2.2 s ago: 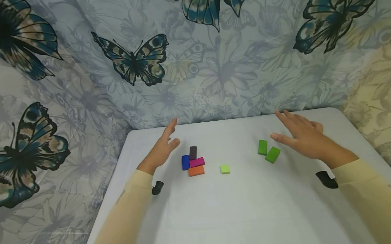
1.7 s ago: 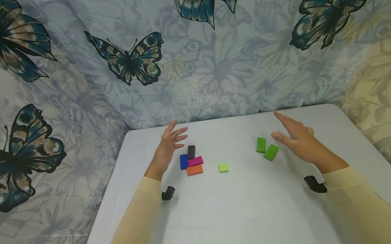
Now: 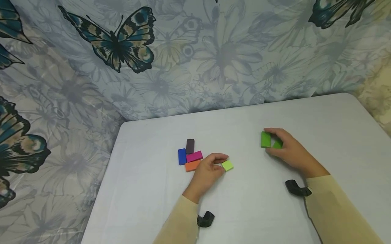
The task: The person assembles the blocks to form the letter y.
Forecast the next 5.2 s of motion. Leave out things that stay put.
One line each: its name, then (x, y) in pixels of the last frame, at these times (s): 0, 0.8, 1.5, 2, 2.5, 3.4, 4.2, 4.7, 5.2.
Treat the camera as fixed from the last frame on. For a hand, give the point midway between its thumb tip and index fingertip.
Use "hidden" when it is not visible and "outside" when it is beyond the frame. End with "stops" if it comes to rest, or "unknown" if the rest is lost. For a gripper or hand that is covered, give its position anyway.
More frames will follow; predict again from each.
green rectangular block: (266, 140) (265, 139) (260, 135) (250, 140) (244, 149) (243, 151) stops
right hand: (271, 139) (271, 138) (267, 136) (256, 141) (249, 148) stops

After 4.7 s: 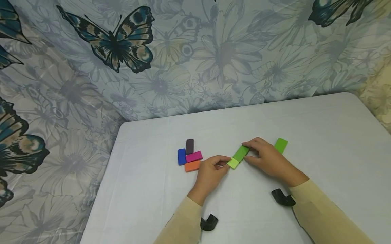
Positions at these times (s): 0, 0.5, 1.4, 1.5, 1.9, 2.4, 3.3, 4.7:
right hand: (250, 152) (251, 150) (266, 134) (268, 133) (279, 126) (291, 123) (284, 139) (285, 140)

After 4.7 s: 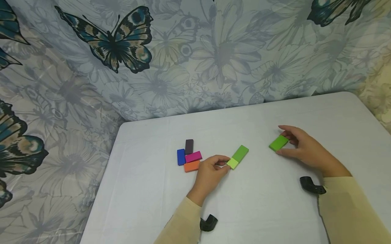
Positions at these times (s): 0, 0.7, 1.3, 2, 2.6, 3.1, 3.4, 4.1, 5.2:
green rectangular block: (279, 143) (280, 140) (278, 137) (277, 137) (275, 136) (270, 137) (266, 138) (261, 140) (257, 140)
right hand: (284, 140) (286, 138) (284, 136) (283, 137) (281, 136) (276, 137) (273, 137) (271, 138) (268, 137)

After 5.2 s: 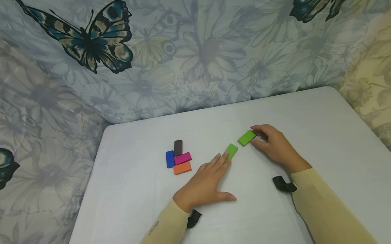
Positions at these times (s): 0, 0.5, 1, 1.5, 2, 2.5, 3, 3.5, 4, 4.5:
green rectangular block: (247, 138) (246, 138) (244, 139) (241, 139) stops
right hand: (258, 134) (256, 135) (254, 136) (251, 137) (249, 137) (248, 138) (246, 139) (246, 140) (247, 144) (237, 159)

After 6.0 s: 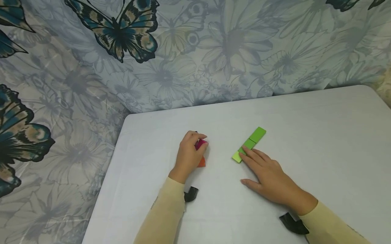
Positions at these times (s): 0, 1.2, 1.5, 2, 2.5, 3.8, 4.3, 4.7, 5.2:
magenta rectangular block: (201, 144) (209, 145) (211, 139) (216, 136) (223, 130) (231, 144) stops
left hand: (212, 142) (216, 145) (217, 140) (221, 136) (228, 131) (237, 143) (237, 144) (237, 145) (232, 135)

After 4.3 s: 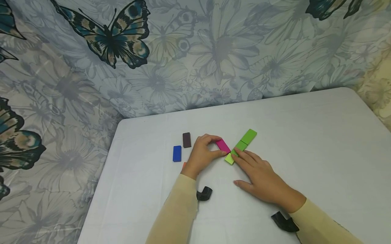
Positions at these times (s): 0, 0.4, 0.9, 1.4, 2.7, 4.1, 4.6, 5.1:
blue rectangular block: (177, 153) (177, 153) (177, 153) (177, 153) (177, 153) (174, 150) (170, 146) (168, 141)
left hand: (229, 146) (229, 147) (224, 137) (201, 126) (180, 139) (182, 149) (176, 144) (174, 140)

